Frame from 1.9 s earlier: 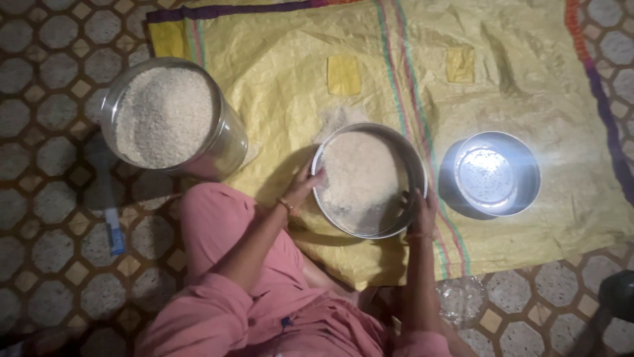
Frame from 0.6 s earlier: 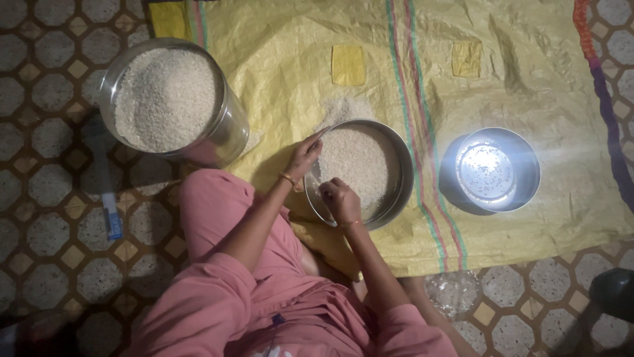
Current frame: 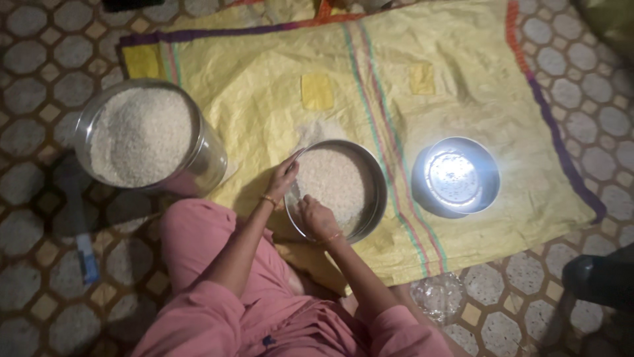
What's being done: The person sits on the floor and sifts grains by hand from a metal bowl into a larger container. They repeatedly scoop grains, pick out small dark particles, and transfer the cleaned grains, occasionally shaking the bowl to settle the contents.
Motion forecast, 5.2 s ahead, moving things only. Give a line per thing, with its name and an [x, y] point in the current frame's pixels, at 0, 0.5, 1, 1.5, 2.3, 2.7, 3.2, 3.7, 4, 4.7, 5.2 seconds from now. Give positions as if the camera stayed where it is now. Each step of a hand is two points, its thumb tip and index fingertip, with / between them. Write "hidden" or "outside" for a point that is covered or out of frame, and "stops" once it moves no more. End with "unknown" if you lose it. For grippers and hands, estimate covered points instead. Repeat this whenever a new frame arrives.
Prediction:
round metal sieve with rice: [335, 191] [342, 191] [340, 189] [336, 181] [339, 179] [344, 178] [350, 181] [345, 185] [347, 187] [345, 191] [343, 194]
left hand: [299, 164]/[302, 151] [298, 162]/[300, 170] [292, 170]/[292, 173] [286, 166]/[286, 168] [282, 168]/[284, 170] [287, 173]/[285, 161] [299, 170]/[300, 163] [290, 172]/[290, 169] stops
right hand: [298, 210]/[303, 209] [348, 198]/[351, 195] [356, 228]/[365, 221] [348, 268]/[354, 259] [388, 206]/[391, 196] [393, 172]/[397, 163] [398, 182]/[396, 172] [393, 169]/[394, 167] [339, 188]/[339, 185] [347, 184]/[345, 180] [339, 185]/[336, 183]

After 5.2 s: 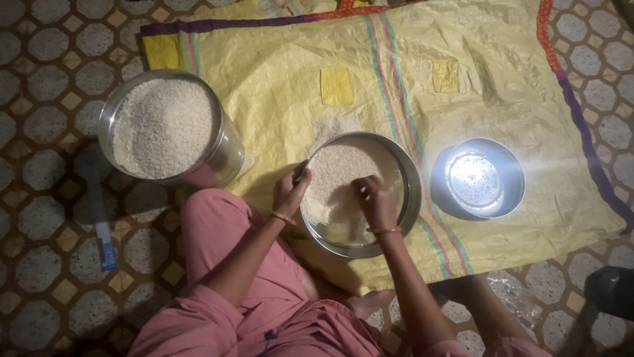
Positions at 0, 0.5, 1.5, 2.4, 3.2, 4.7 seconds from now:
left hand: [309, 170]/[305, 165] [310, 171]/[307, 173] [311, 171]/[309, 180] [312, 172]/[310, 181] [313, 173]/[310, 181] [312, 172]/[311, 165]
right hand: [356, 185]/[353, 183] [326, 201]/[326, 198] [355, 162]/[353, 159] [358, 164]/[353, 157] [356, 163]/[353, 157] [391, 186]/[390, 177]

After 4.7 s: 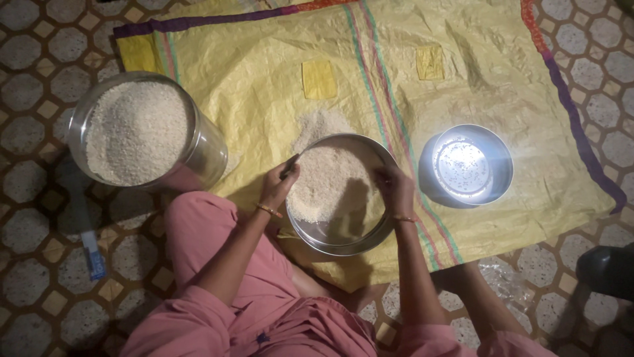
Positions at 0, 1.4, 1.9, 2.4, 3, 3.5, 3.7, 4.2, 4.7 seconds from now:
round metal sieve with rice: [343, 194] [341, 182] stops
left hand: [297, 166]/[297, 159] [307, 148]/[308, 137] [309, 147]/[309, 136] [293, 160]/[293, 146] [300, 158]/[299, 146] [304, 156]/[306, 144] stops
right hand: [378, 176]/[376, 167] [336, 173]/[333, 166] [340, 173]/[338, 168] [350, 185]/[358, 188] [464, 167]/[464, 165] [333, 199]/[333, 196] [342, 197]/[339, 197] [357, 176]/[358, 174] [340, 183]/[344, 184]

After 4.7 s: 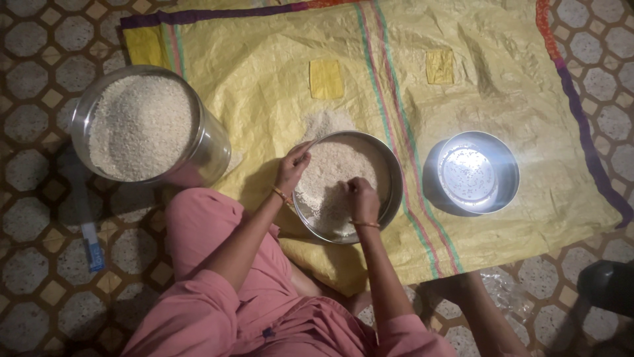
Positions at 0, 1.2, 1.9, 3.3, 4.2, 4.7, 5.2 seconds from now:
right hand: [345, 183]/[349, 185] [351, 185]/[346, 184] [342, 197]/[342, 195] [372, 188]/[371, 187] [326, 200]/[325, 197] [322, 201]/[319, 197] [325, 197]/[328, 195]

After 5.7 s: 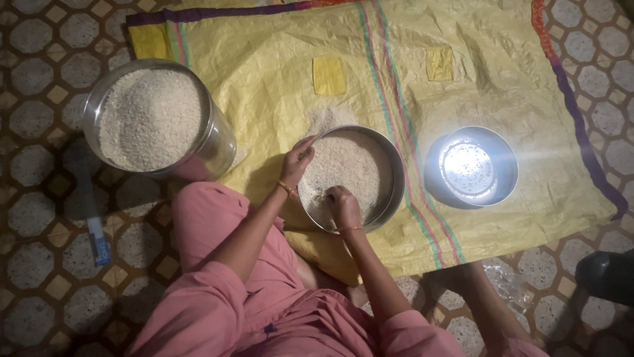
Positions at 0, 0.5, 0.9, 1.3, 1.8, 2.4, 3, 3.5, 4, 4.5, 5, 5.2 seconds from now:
right hand: [327, 197]/[327, 195] [340, 193]/[336, 189] [345, 177]/[344, 174] [346, 171]/[343, 166] [458, 183]/[457, 177] [355, 199]/[355, 193] [364, 196]/[360, 192] [331, 184]/[325, 178] [344, 192]/[341, 192] [359, 177]/[355, 175] [343, 176]/[336, 174] [321, 192]/[317, 190]

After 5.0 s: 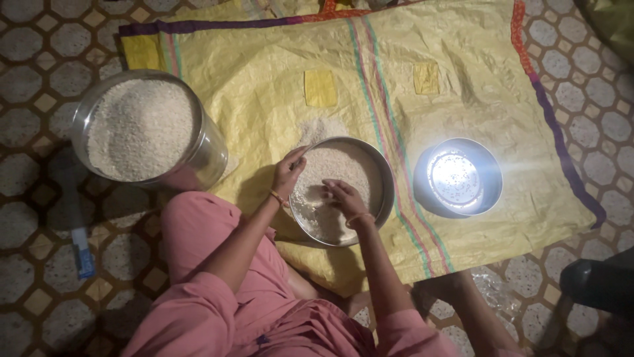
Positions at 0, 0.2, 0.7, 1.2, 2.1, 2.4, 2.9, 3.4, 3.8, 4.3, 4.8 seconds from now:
left hand: [305, 160]/[306, 147] [304, 159]/[305, 147] [302, 166]/[310, 145] [300, 172]/[311, 148] [297, 172]/[307, 148] [298, 173]/[307, 149] [298, 173]/[307, 150] [298, 172]/[307, 148] [299, 172]/[307, 148] [298, 174]/[305, 149] [284, 182]/[286, 150]
right hand: [333, 186]/[326, 185] [311, 202]/[308, 200] [315, 150]/[315, 148] [331, 175]/[333, 175] [339, 183]/[339, 180] [334, 177]/[331, 171] [338, 179]/[339, 177] [348, 187]/[347, 187] [345, 192]/[345, 190] [343, 201]/[343, 201] [371, 191]/[373, 190]

